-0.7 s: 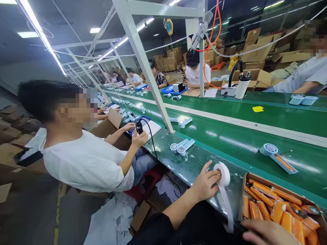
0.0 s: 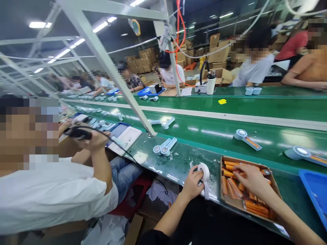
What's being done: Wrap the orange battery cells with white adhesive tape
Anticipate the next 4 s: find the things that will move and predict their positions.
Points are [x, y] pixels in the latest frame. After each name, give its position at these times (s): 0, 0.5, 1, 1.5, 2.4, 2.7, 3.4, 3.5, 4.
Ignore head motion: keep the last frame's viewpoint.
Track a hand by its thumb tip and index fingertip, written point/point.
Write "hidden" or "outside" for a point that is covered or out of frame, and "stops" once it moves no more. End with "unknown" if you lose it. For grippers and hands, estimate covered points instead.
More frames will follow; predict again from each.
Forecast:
white tape roll: [203, 172] [201, 171] [213, 177] [216, 182] [218, 166] [203, 175] [193, 166] stops
orange battery cell: hidden hidden [253, 167] [241, 178] [253, 169] [284, 166] [290, 195] [291, 195] [295, 181]
light blue fan housing: [169, 146] [169, 146] [169, 146] [169, 146] [169, 146] [169, 146] [170, 145] [172, 144] [211, 140]
left hand: [202, 181]/[205, 178] [201, 178]/[205, 175] [211, 184]/[219, 183] [213, 186]/[223, 186] [221, 177]/[230, 173] [207, 185]/[212, 183] [171, 151]/[169, 145] [170, 151]/[169, 146] [204, 145]/[207, 142]
right hand: [231, 171]/[229, 170] [226, 175]/[226, 174] [247, 174]/[251, 166] [237, 188]/[235, 180] [244, 170]/[238, 162] [281, 166]/[286, 155] [280, 197]/[275, 191] [272, 197]/[274, 184] [290, 185]/[287, 173]

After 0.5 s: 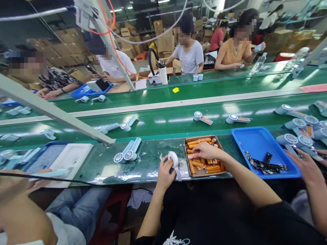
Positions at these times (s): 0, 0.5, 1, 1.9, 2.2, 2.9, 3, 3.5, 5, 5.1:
white tape roll: [173, 160] [182, 161] [186, 165] [183, 150] [175, 163] [165, 159] stops
orange battery cell: hidden [200, 144] [196, 156] [202, 144] [221, 134] [227, 153] [228, 153] [228, 141] [200, 120] [203, 119]
light blue fan housing: [133, 150] [133, 150] [133, 150] [133, 150] [133, 150] [135, 149] [137, 146] [174, 129] [194, 120] [196, 120]
left hand: [173, 167]/[175, 163] [181, 169]/[186, 166] [182, 170]/[190, 166] [185, 160]/[192, 153] [179, 171]/[182, 167] [137, 154]/[134, 149] [137, 154]/[134, 149] [170, 135]/[172, 132] [190, 118]/[189, 120] [190, 119]/[190, 119]
right hand: [191, 155]/[192, 154] [201, 150]/[204, 142] [198, 164]/[196, 157] [199, 147]/[195, 141] [221, 134]/[223, 124] [224, 156]/[222, 152] [221, 158]/[221, 148] [228, 145]/[226, 136] [198, 122]/[198, 122] [201, 124]/[201, 124]

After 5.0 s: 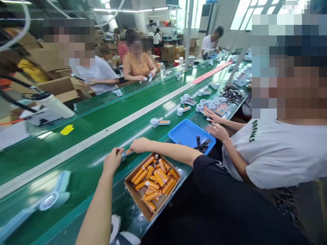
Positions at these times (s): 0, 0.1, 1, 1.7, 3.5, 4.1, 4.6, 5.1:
white tape roll: [114, 226] [114, 226] [125, 219] [130, 214] hidden [136, 219] [140, 216] [134, 208]
orange battery cell: [128, 152] [128, 152] [123, 172] stops
orange battery cell: hidden hidden hidden hidden [138, 215] [140, 218] [141, 216] [135, 195]
light blue fan housing: [124, 154] [125, 153] [114, 178] stops
left hand: [123, 149]/[124, 150] [124, 151]/[125, 149] [119, 241]/[124, 229] [130, 231]/[133, 218] unknown
right hand: [133, 151]/[133, 150] [136, 152]/[136, 151] outside/[137, 240] [140, 189]/[139, 181] [138, 204]/[143, 198] [143, 221]/[142, 210] [142, 224]/[137, 209] [140, 205]/[137, 192]

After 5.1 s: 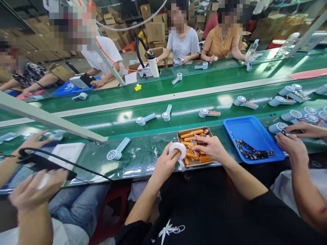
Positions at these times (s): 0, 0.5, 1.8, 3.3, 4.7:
white tape roll: [177, 151] [179, 147] [156, 151] [155, 149] [176, 146]
orange battery cell: [191, 140] [190, 142] [218, 126] [187, 120] [187, 120]
light blue fan housing: [167, 113] [167, 113] [181, 117] stops
left hand: [174, 157]/[183, 152] [179, 153]/[184, 148] [177, 120]/[178, 120] [160, 155]/[160, 151] [176, 153]/[181, 148]
right hand: [191, 148]/[191, 140] [187, 147]/[185, 135] [216, 127]/[218, 120] [197, 150]/[193, 142] [183, 145]/[183, 138]

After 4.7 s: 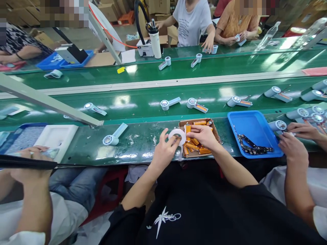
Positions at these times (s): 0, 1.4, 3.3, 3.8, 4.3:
white tape roll: [177, 137] [165, 146] stops
orange battery cell: [188, 133] [197, 107] [197, 102] stops
light blue fan housing: [170, 103] [177, 109] [192, 101] stops
left hand: [176, 144]/[182, 139] [173, 109]/[174, 109] unknown
right hand: [185, 136]/[185, 128] [196, 106]/[200, 99] unknown

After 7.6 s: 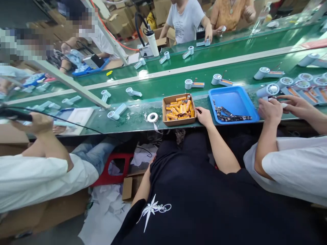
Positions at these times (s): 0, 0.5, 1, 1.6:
right hand: [197, 111]/[194, 110] [198, 113]/[196, 113] [198, 112]/[197, 112] [199, 112]/[201, 112]

